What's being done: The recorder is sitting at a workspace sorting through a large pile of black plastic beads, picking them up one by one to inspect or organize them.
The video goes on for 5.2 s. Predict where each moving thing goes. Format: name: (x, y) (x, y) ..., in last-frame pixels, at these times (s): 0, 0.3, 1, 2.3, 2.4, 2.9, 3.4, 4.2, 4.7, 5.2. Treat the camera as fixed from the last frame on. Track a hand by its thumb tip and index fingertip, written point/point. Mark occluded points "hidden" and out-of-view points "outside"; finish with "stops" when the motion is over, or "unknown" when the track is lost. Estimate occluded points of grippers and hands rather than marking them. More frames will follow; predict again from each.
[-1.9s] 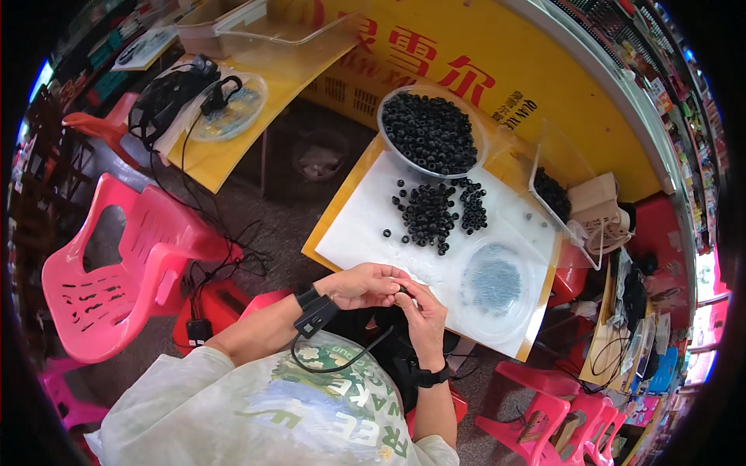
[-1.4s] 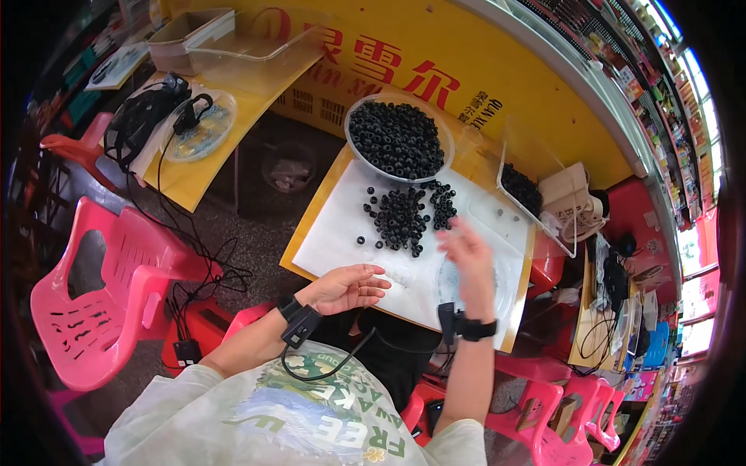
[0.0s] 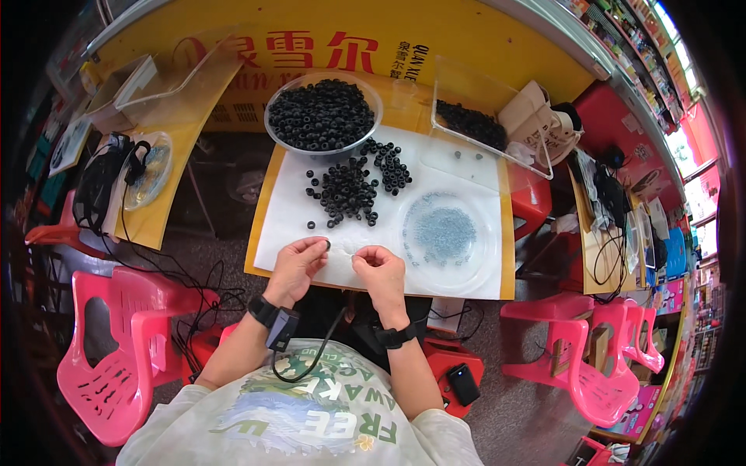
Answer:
black plastic bead: (326, 245) (326, 244) (324, 247) (325, 248) (326, 249) (334, 246) (332, 250) (351, 255) (355, 256) (345, 255)
left hand: (323, 244)/(327, 242) (320, 244)/(324, 240) (317, 246)/(322, 243) (317, 248)/(323, 244) (318, 248)/(324, 244) (326, 245)/(332, 244) (324, 250)/(329, 248) (341, 253)/(352, 249) (346, 255)/(355, 251) (335, 254)/(344, 249)
right hand: (355, 257)/(356, 255) (359, 259)/(362, 253) (444, 299)/(456, 290) (436, 263)/(440, 255) (437, 263)/(441, 256) (444, 266)/(446, 262) (450, 268)/(453, 263) (433, 257)/(432, 248) (359, 259)/(361, 251) (354, 264)/(352, 250)

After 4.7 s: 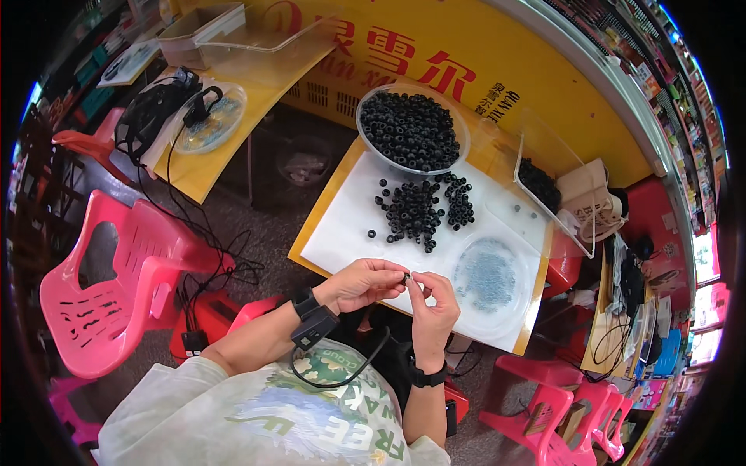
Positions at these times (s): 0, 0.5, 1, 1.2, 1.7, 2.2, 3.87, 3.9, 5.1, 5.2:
black plastic bead: (406, 277) (395, 273) (382, 260) (389, 265) (395, 268) (397, 265) (404, 272) (403, 272) hidden hidden
left hand: (397, 274)/(405, 272) (385, 269)/(394, 266) (372, 256)/(381, 256) (380, 260)/(389, 260) (386, 264)/(395, 260) (390, 263)/(398, 259) (396, 270)/(405, 264) (396, 270)/(405, 264) (370, 236)/(372, 235) (370, 231)/(369, 227)
right hand: (412, 283)/(417, 276) (405, 285)/(408, 272) (403, 278)/(405, 271) (406, 277)/(410, 270) (402, 276)/(404, 270) (402, 277)/(405, 271) (405, 282)/(410, 277) (405, 282)/(411, 276) (547, 212)/(540, 195) (515, 234)/(512, 219)

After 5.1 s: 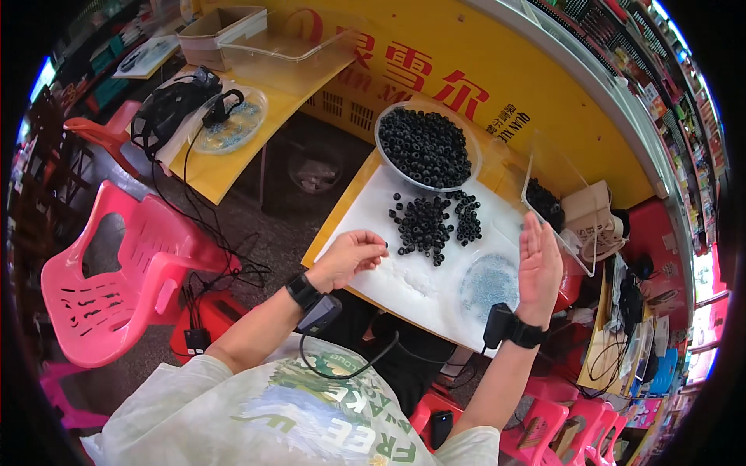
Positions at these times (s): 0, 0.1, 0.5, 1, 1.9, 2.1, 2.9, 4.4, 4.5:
black plastic bead: (386, 245) (385, 245) (380, 247) (401, 275) (414, 296) (410, 293) (389, 278) (409, 279) (408, 280)
left hand: (382, 247)/(383, 246) (381, 242)/(381, 239) (379, 251)/(378, 243) (392, 271)/(398, 269) (408, 293)/(417, 290) (403, 291)/(413, 289) (383, 276)/(393, 273) (403, 276)/(410, 271) (402, 277)/(410, 272)
right hand: (551, 231)/(545, 215) (520, 251)/(517, 236) (489, 319)/(490, 314) (468, 319)/(470, 312) (418, 303)/(423, 300) (413, 302)/(418, 298) (423, 257)/(427, 251) (412, 291)/(415, 285) (411, 291)/(415, 286)

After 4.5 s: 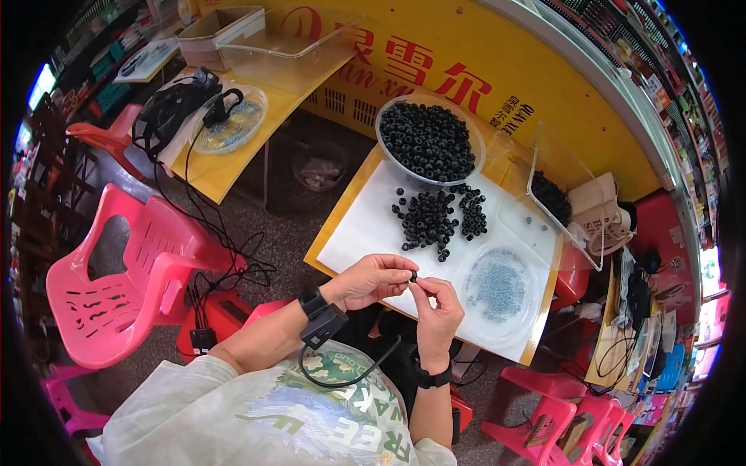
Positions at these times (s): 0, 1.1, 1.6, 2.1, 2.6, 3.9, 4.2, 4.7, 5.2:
black plastic bead: (413, 276) (404, 300) hidden hidden hidden hidden hidden hidden hidden
black plastic bead: (441, 259) (441, 259) (441, 259) (439, 257) (412, 281) (420, 291) (417, 287) (414, 285) (410, 280)
left hand: (407, 273)/(414, 268) (399, 298)/(412, 288) (392, 265)/(404, 269) (395, 267)/(402, 267) (403, 274)/(411, 270) (411, 288)/(420, 284) (408, 285)/(413, 280) (406, 285)/(410, 280) (402, 280)/(406, 275)
right hand: (416, 288)/(420, 282) (398, 307)/(404, 290) (533, 222)/(532, 205) (438, 264)/(445, 253) (411, 289)/(419, 277) (449, 302)/(451, 294) (428, 294)/(428, 284) (422, 292)/(426, 278) (443, 268)/(444, 260)

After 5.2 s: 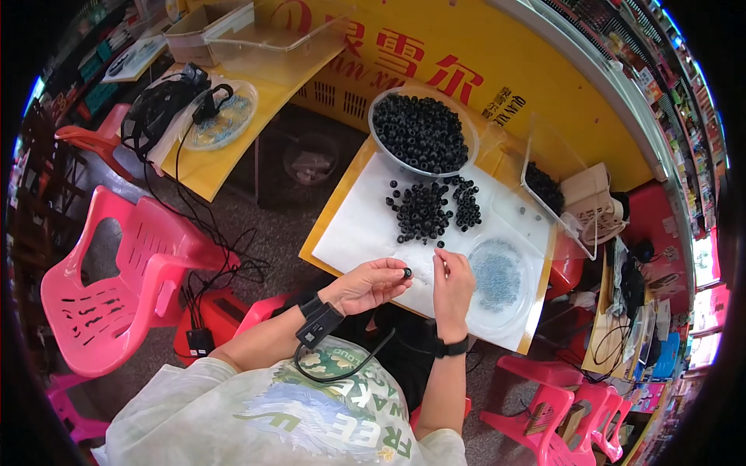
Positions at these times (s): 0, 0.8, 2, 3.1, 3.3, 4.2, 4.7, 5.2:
black plastic bead: (400, 240) (400, 240) (400, 240) (400, 240) (398, 236) (382, 233) (380, 233) (419, 258)
left hand: (399, 272)/(402, 267) (401, 267)/(407, 262) (403, 277)/(414, 264) (401, 246)/(390, 234) (397, 243)/(391, 231) (372, 232)/(380, 226) (370, 232)/(377, 225) (408, 252)/(417, 250)
right hand: (440, 259)/(440, 251) (432, 275)/(430, 265) (409, 291)/(413, 272) (490, 289)/(491, 282) (476, 285)/(479, 281) (503, 309)/(505, 305) (481, 312)/(485, 303) (493, 305)/(497, 299)

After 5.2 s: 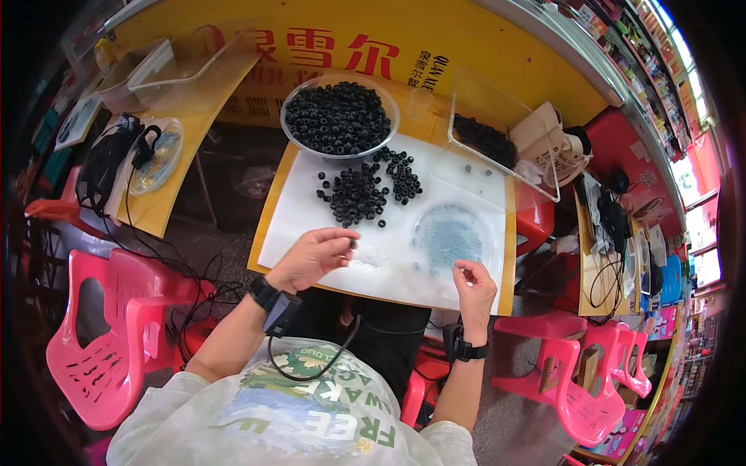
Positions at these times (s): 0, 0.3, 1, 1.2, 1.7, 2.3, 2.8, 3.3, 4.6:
black plastic bead: (352, 243) (369, 248) (363, 260) (360, 262) (339, 249) (333, 241) (349, 249) (349, 252) hidden
small black plastic insert: hidden hidden hidden hidden hidden (364, 239) (361, 252) (359, 255) hidden
left hand: (344, 240)/(355, 236) (363, 246)/(375, 244) (358, 259)/(368, 255) (356, 261)/(365, 257) (334, 248)/(342, 246) (329, 243)/(338, 238) (344, 247)/(353, 242) (346, 251)/(355, 245) (339, 256)/(356, 259)
right hand: (457, 273)/(460, 266) (456, 270)/(458, 265) (374, 268)/(375, 261) (371, 271)/(372, 263) (369, 236)/(368, 226) (367, 243)/(364, 235) (362, 260)/(366, 251) (360, 261)/(363, 252) (463, 161)/(456, 147)

